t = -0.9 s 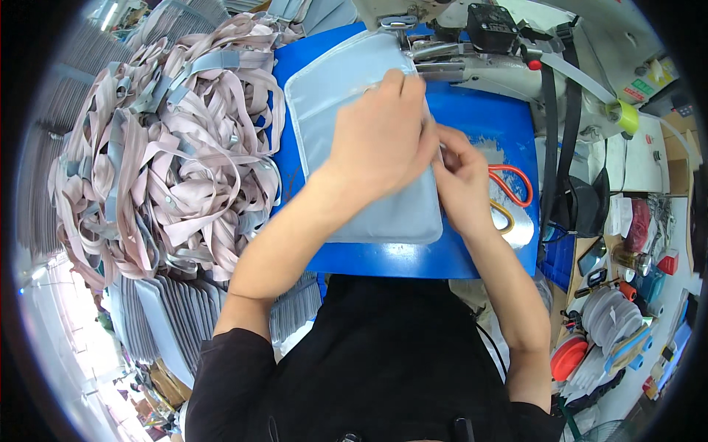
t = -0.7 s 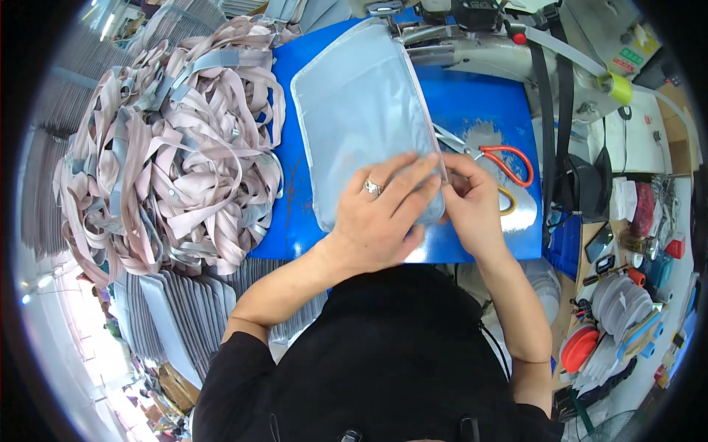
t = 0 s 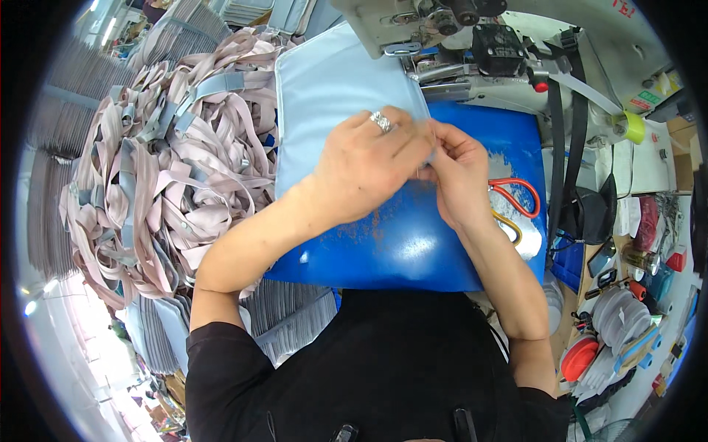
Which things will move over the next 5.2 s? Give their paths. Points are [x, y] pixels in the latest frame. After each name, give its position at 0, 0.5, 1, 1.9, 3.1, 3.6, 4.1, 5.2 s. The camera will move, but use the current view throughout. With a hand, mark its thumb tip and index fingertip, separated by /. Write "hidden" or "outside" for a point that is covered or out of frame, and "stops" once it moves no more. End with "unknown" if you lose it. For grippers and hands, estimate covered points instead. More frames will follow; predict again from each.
light blue fabric pouch: [345, 108] [346, 89] [333, 102] [313, 136] [337, 141] [318, 99] [316, 99] [279, 121]
left hand: [403, 158]/[427, 135] [318, 120]/[366, 84] [330, 115]/[378, 101] [400, 144]/[398, 126] [408, 177]/[429, 162] [399, 108]/[419, 88] [360, 117]/[409, 91] [378, 101]/[398, 83]
right hand: [421, 134]/[412, 125] [401, 93]/[407, 90] [416, 121]/[414, 102] [414, 102]/[410, 94] [429, 158]/[419, 147] [407, 100]/[406, 96] [400, 109]/[410, 93] [406, 92]/[407, 94]

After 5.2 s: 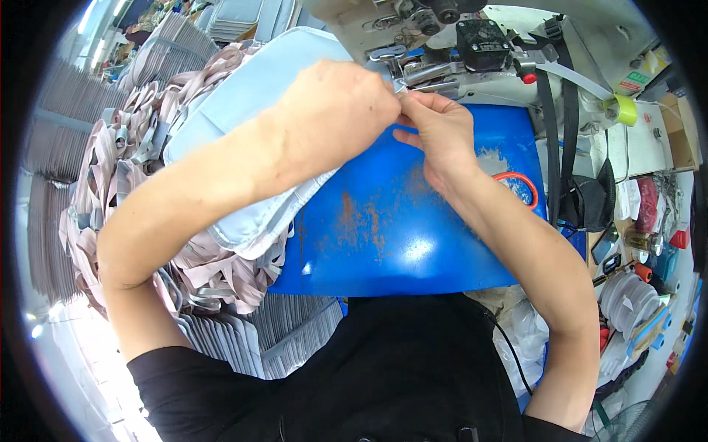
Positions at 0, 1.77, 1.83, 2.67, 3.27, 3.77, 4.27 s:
light blue fabric pouch: [271, 135] [353, 158] [353, 158] [349, 159] [329, 97] [333, 107] [323, 144]
left hand: [367, 107]/[387, 88] [279, 157]/[274, 136] [277, 156]/[272, 135] [289, 182]/[279, 156] [263, 108]/[261, 93] [291, 148]/[281, 124] [302, 195]/[289, 175]
right hand: [395, 96]/[397, 98] [457, 95]/[436, 93] [487, 86]/[465, 87] [437, 165]/[416, 144] [469, 98]/[460, 91] unknown

